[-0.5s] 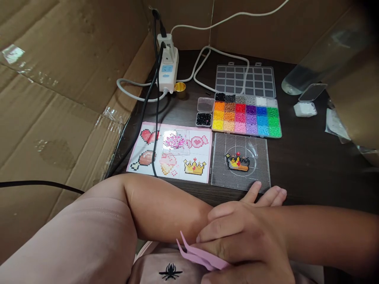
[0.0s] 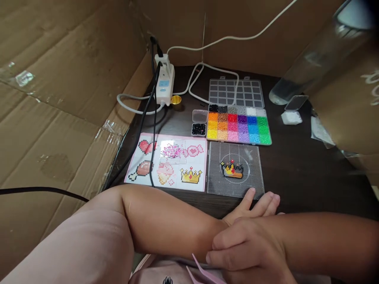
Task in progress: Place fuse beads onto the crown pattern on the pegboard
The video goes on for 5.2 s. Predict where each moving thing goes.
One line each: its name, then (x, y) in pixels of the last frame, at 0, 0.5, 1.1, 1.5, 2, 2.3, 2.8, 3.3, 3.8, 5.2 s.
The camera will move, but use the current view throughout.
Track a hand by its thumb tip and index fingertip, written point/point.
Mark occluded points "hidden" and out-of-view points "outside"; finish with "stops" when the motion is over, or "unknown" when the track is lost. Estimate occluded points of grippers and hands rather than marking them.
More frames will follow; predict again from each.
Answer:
pink tweezers: hidden hidden (247, 112) (245, 116) (246, 122) (245, 123) (245, 123) (245, 123) (244, 123) (265, 117)
left hand: (273, 240)/(281, 213) (294, 211)/(311, 196) (277, 228)/(283, 213) (276, 229)/(283, 214) (276, 228)/(283, 213) (278, 229)/(282, 213) (280, 231)/(282, 213) (280, 230)/(282, 213) (280, 230)/(282, 213) (276, 233)/(283, 214)

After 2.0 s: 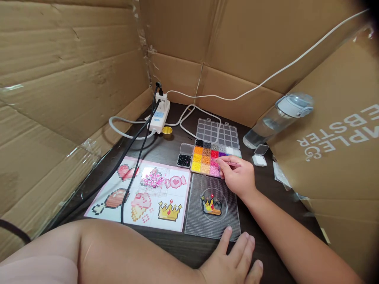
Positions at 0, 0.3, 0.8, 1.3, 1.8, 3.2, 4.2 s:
pink tweezers: (228, 162) (227, 163) (227, 162) (227, 162) (226, 162) (242, 162) (247, 210)
right hand: (218, 160)/(216, 161) (216, 160)/(215, 163) (217, 160)/(215, 163) (217, 160)/(216, 163) (216, 160)/(215, 163) (230, 158)/(227, 160) (237, 205)/(229, 205)

